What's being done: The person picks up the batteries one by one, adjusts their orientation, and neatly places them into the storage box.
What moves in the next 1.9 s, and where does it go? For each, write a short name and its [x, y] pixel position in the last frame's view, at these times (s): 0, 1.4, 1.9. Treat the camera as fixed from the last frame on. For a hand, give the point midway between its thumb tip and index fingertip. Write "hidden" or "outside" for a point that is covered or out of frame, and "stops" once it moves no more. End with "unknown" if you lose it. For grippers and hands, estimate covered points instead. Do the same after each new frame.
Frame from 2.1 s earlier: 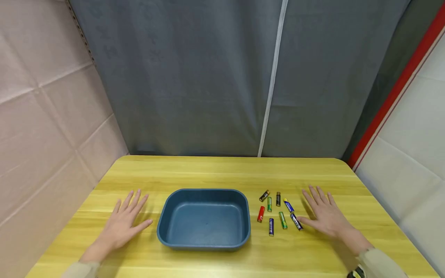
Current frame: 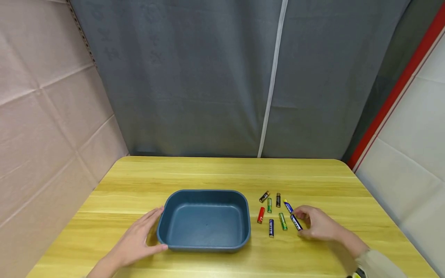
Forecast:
dark blue battery: [296, 222] [286, 219] [273, 210]
right hand: [296, 226] [286, 223] [273, 215]

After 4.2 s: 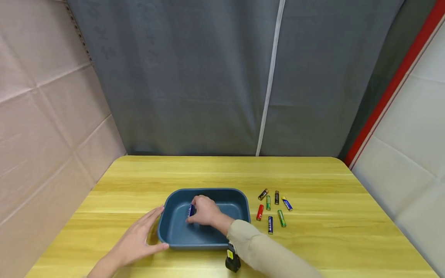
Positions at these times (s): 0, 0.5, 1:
dark blue battery: [191, 211] [181, 214] [175, 218]
right hand: [188, 216] [178, 220] [172, 223]

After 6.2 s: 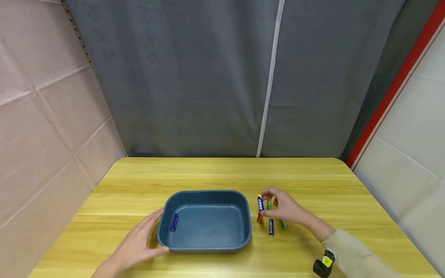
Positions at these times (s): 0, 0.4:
blue battery with yellow top: [261, 203] [241, 202]
right hand: [260, 207] [241, 206]

